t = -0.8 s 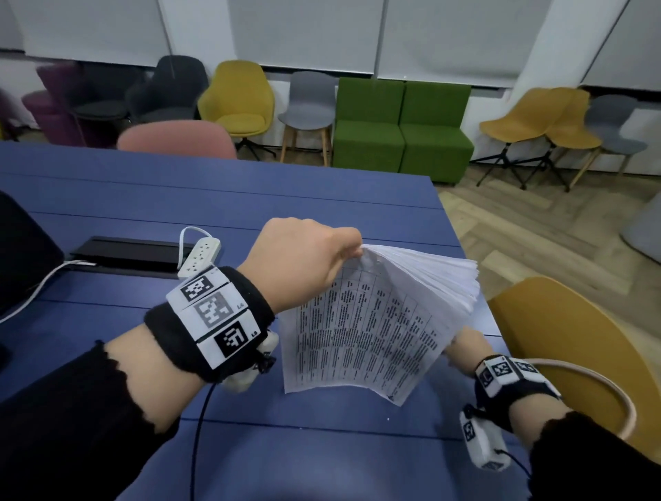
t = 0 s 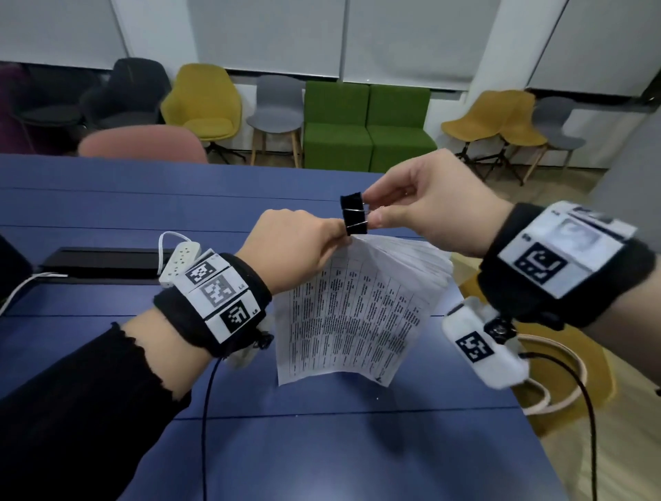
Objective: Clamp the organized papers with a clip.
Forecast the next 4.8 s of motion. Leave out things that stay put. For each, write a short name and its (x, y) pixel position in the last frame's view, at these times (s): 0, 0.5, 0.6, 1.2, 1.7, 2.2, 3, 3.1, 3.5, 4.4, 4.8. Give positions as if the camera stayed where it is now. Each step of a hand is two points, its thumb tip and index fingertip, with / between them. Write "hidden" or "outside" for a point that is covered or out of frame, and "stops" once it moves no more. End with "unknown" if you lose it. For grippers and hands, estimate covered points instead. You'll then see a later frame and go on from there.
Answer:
black binder clip: (353, 213) (357, 219) (355, 219) (364, 234) (372, 245) (369, 245) (360, 243) (360, 243) (359, 243) (360, 241) (353, 241)
left hand: (350, 234)/(349, 227) (351, 231)/(351, 222) (350, 232)/(350, 223) (351, 236)/(328, 244) (354, 239)/(334, 238) (340, 249)/(322, 242) (331, 244)/(328, 244) (331, 244)/(328, 244) (333, 254)/(324, 245) (310, 261)/(323, 252) (315, 261)/(326, 247)
right hand: (366, 219)/(363, 198) (367, 225)/(365, 206) (366, 222)/(362, 206) (370, 230)/(364, 217) (373, 228)/(370, 221) (362, 247)/(371, 227) (352, 235)/(365, 227) (352, 234)/(366, 226) (352, 239)/(363, 226) (347, 213)/(351, 216) (340, 252)/(348, 230)

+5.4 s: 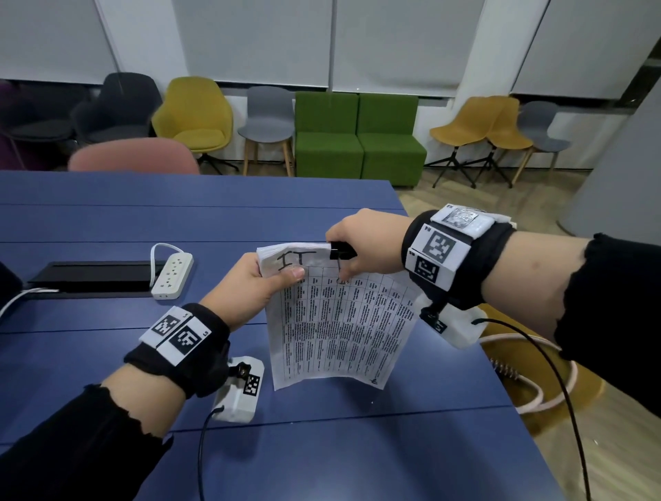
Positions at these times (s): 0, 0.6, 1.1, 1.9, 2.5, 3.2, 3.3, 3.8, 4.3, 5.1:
stack of printed papers: (340, 317) (339, 316) (342, 316) (331, 320) (330, 339) stops
black binder clip: (342, 250) (346, 251) (340, 250) (325, 242) (324, 277) stops
left hand: (302, 268)/(313, 259) (301, 269)/(314, 262) (309, 302)/(313, 285) (309, 337)/(304, 330) (278, 390)/(288, 373) (278, 394)/(287, 372) (279, 395)/(283, 376) (296, 410)/(277, 387) (299, 409)/(277, 383) (296, 404)/(274, 379)
right hand: (336, 277)/(345, 257) (387, 270)/(385, 269) (382, 305)/(377, 280) (371, 345)/(367, 336) (392, 398)/(394, 390) (389, 396)/(396, 388) (390, 395)/(396, 389) (391, 393)/(392, 384) (395, 392)/(396, 389) (390, 393)/(392, 395)

